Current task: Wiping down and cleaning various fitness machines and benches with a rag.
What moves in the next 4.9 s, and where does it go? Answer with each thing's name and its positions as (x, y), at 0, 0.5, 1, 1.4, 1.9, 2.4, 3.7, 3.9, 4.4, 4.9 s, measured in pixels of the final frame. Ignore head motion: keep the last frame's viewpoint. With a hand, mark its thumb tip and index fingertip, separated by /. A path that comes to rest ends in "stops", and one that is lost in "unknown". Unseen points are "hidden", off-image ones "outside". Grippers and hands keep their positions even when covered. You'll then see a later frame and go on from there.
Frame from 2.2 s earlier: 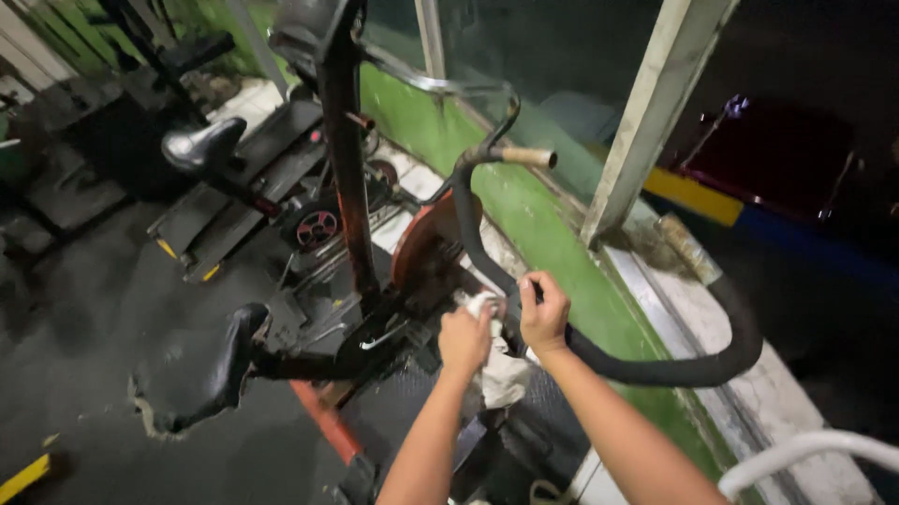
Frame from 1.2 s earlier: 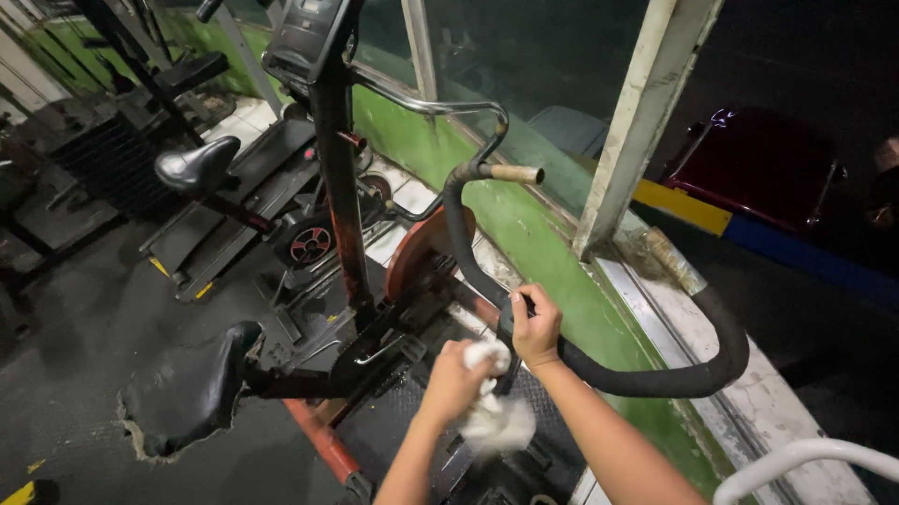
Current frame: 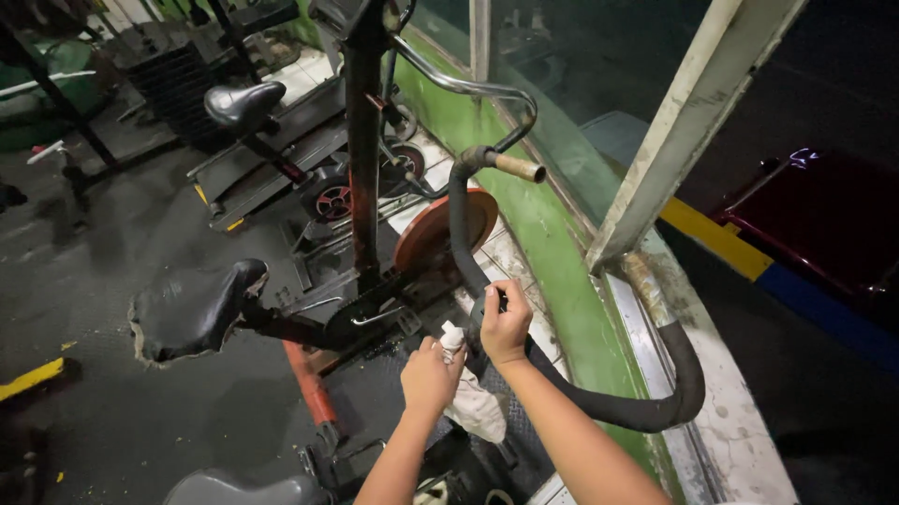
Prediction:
white cleaning rag: (472, 396) (462, 395) (437, 393) (448, 393) (434, 368) (431, 349) (446, 199) (460, 207) (454, 227) (485, 120)
left hand: (467, 350)/(449, 351) (459, 362)/(435, 349) (451, 348)/(436, 350) (459, 352)/(436, 357) (441, 360)/(425, 367) (423, 305)/(410, 307) (434, 195)/(433, 164) (388, 170)/(418, 138) (424, 187)/(424, 171) (503, 143)/(506, 102)
right hand: (491, 287)/(492, 288) (490, 281)/(490, 283) (484, 275)/(480, 277) (484, 276)/(481, 277) (482, 277)/(479, 279) (481, 279)/(478, 279) (523, 257)/(523, 257) (454, 226)/(491, 195) (524, 224)/(519, 218) (540, 185)/(551, 165)

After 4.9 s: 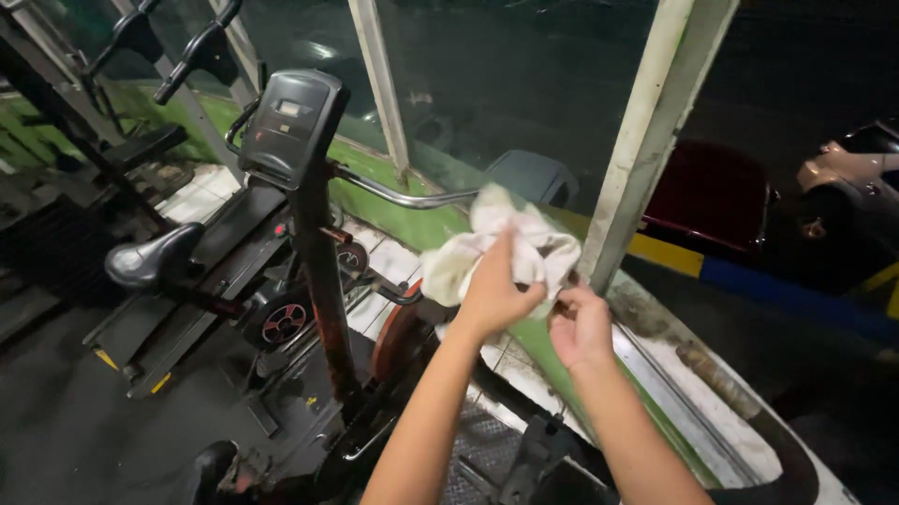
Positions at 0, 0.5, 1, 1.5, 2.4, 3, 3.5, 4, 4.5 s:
white cleaning rag: (503, 252) (532, 313) (564, 295) (320, 223) (393, 273) (499, 243) (466, 316) (484, 251) (467, 301)
left hand: (532, 274)/(518, 228) (541, 299)/(511, 272) (560, 281)/(557, 253) (158, 259)/(202, 174) (400, 290)/(384, 274) (528, 252)/(505, 226) (462, 299)/(457, 311) (485, 278)/(481, 232) (442, 298)/(456, 299)
right hand: (564, 290)/(562, 262) (564, 281)/(555, 265) (620, 270)/(604, 256) (479, 300)/(558, 231) (485, 264)/(489, 238) (530, 251)/(535, 256) (521, 242)/(526, 255) (524, 246)/(529, 258) (536, 242)/(540, 257)

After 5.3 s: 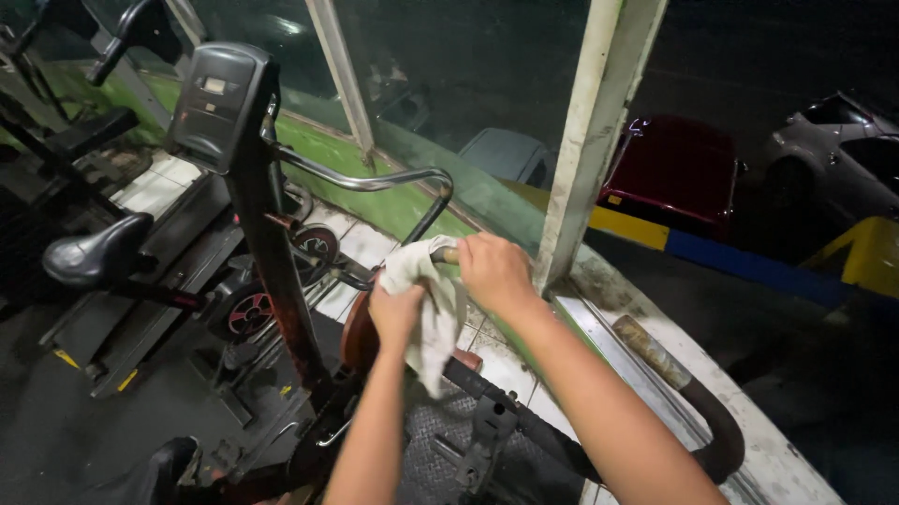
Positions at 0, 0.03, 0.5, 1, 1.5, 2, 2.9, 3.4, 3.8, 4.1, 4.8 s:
white cleaning rag: (431, 302) (432, 304) (425, 305) (426, 298) (432, 327) (426, 311) (443, 351) (451, 361) (459, 362) (463, 368) (458, 369)
left hand: (426, 283)/(399, 270) (428, 286)/(399, 275) (426, 299)/(398, 296) (415, 279)/(395, 268) (441, 328)/(409, 329) (416, 266)/(387, 232) (436, 326)/(405, 316) (476, 374)/(473, 374) (462, 353)/(457, 353) (459, 362)/(458, 385) (454, 353)/(455, 361)

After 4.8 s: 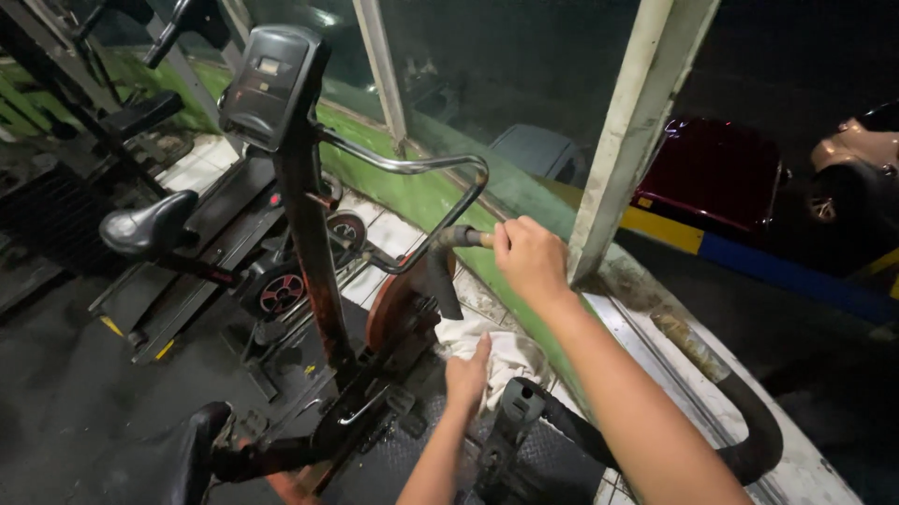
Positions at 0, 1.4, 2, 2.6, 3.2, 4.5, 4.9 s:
white cleaning rag: (490, 353) (501, 351) (539, 361) (525, 372) (531, 381) (544, 384) (548, 376)
left hand: (487, 337)/(487, 346) (483, 363)/(491, 343) (488, 350)/(507, 338) (483, 356)/(500, 350) (486, 357)/(514, 354) (493, 358)/(510, 353) (493, 353)/(510, 356)
right hand: (499, 227)/(507, 240) (481, 423)/(529, 326) (550, 369)/(558, 354) (553, 412)/(535, 375) (535, 415)/(537, 388) (545, 406)/(554, 380) (556, 387)/(557, 375)

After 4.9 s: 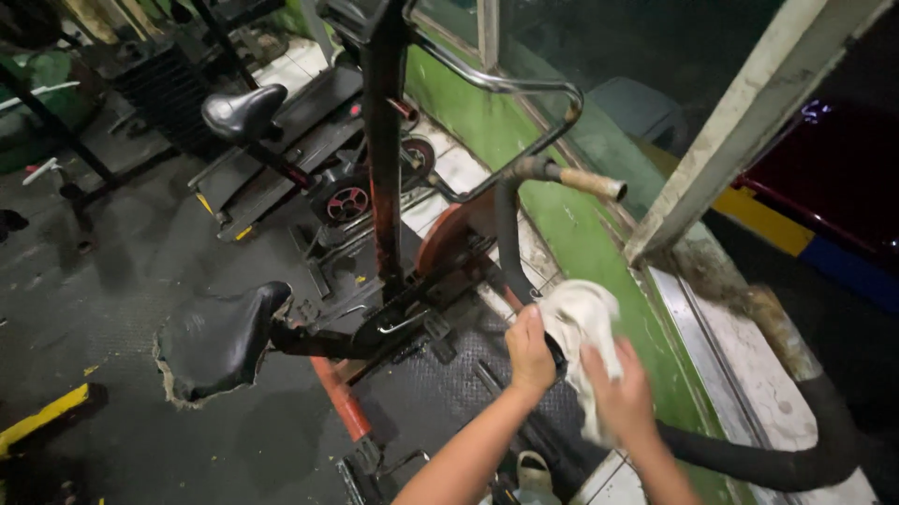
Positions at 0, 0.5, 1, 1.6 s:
right hand: (587, 352)/(591, 342) (572, 336)/(587, 330) (566, 323)/(572, 320) (572, 331)/(579, 340)

